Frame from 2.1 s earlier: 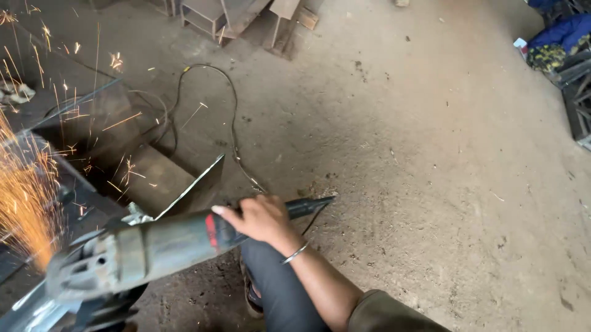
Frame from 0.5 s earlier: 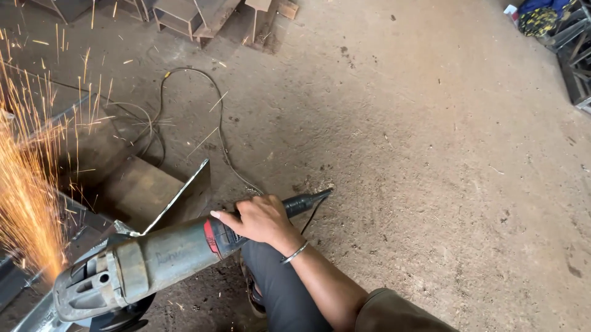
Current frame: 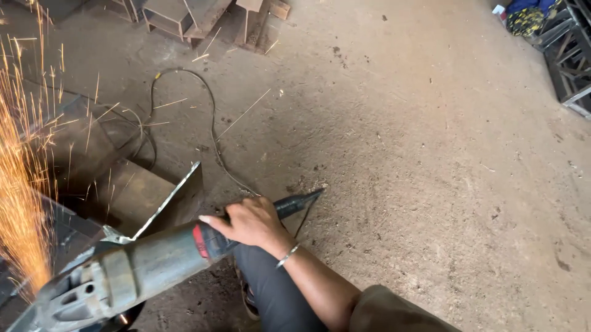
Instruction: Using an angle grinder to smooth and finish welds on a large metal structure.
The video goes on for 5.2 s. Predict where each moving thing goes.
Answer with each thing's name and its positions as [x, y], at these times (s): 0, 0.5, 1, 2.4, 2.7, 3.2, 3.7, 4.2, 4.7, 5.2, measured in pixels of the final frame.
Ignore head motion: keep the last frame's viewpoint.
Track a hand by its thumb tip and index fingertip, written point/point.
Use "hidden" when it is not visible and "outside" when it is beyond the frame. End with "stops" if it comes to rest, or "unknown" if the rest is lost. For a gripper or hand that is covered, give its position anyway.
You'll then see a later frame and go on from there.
large grey-green angle grinder: [155, 265] [160, 269] [146, 276] [136, 331] [162, 316] [190, 301] [148, 320] [203, 277] [170, 299] [181, 284]
right hand: [207, 219]/[239, 228] [213, 224]/[248, 235] [199, 238]/[239, 244] [182, 291]/[206, 274] [210, 281]/[234, 265] [240, 269]/[258, 258] [195, 283]/[219, 265] [255, 251]/[274, 246] [224, 270]/[245, 257] [233, 261]/[254, 253]

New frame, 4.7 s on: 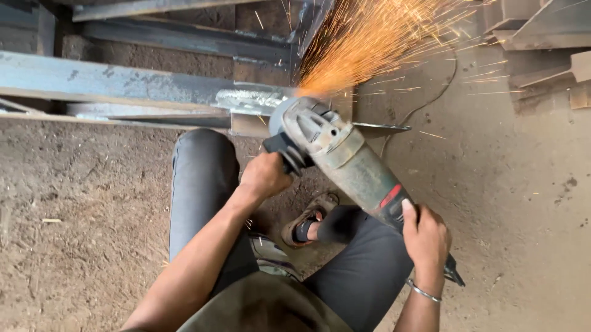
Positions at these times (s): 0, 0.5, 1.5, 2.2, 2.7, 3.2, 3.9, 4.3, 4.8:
large grey-green angle grinder: [360, 172] [373, 173] [371, 169] [361, 175] [362, 174] [346, 170] [340, 165] [359, 179] [336, 166]
left hand: [285, 177]/[276, 173] [302, 168]/[294, 161] [301, 166]/[288, 164] [290, 180]/[282, 168] [290, 179]/[279, 172] [275, 180]/[262, 173] [271, 181]/[258, 174] [285, 184]/[272, 177] [266, 179]/[250, 179]
right hand: [410, 203]/[416, 213] [414, 206]/[418, 217] [427, 207]/[429, 225] [415, 205]/[420, 219] [416, 205]/[418, 217] [408, 199]/[410, 213] [407, 191]/[410, 207] [417, 206]/[420, 220] [405, 193]/[409, 212]

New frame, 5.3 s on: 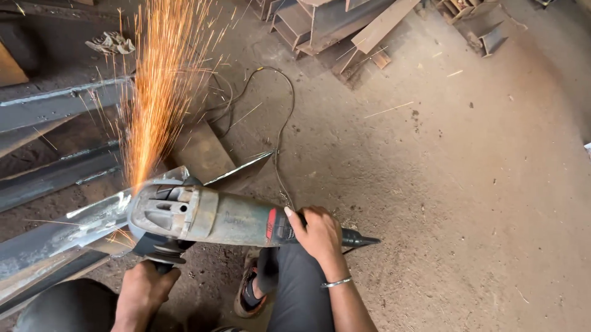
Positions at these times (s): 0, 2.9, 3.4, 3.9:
large grey-green angle grinder: [234, 219] hidden [238, 196] [209, 219]
right hand: [289, 210]/[303, 219] [411, 142]/[419, 109] [303, 199]/[311, 183] [269, 233]/[283, 207]

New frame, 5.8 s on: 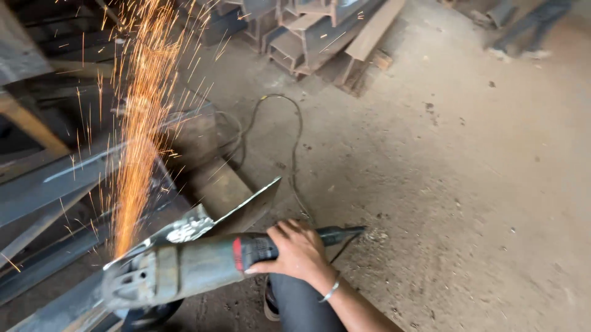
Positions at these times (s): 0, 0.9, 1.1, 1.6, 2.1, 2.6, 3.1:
large grey-green angle grinder: [197, 265] [216, 250] [215, 256] [235, 248] [231, 250] [229, 252] [242, 249]
right hand: [250, 272]/[272, 234] [257, 262]/[274, 233] [255, 269]/[269, 238] [276, 262]/[289, 236] [266, 266]/[277, 235] [265, 262]/[275, 233] [275, 263]/[286, 235]

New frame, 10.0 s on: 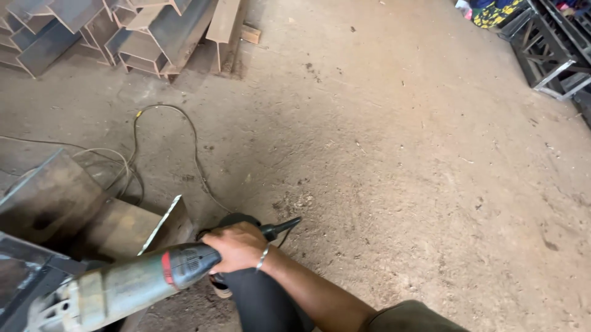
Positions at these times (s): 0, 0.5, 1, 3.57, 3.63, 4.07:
large grey-green angle grinder: [127, 287] [102, 327] outside outside outside outside
right hand: [212, 271]/[210, 245] [198, 285]/[190, 253] [163, 311]/[148, 285] unknown

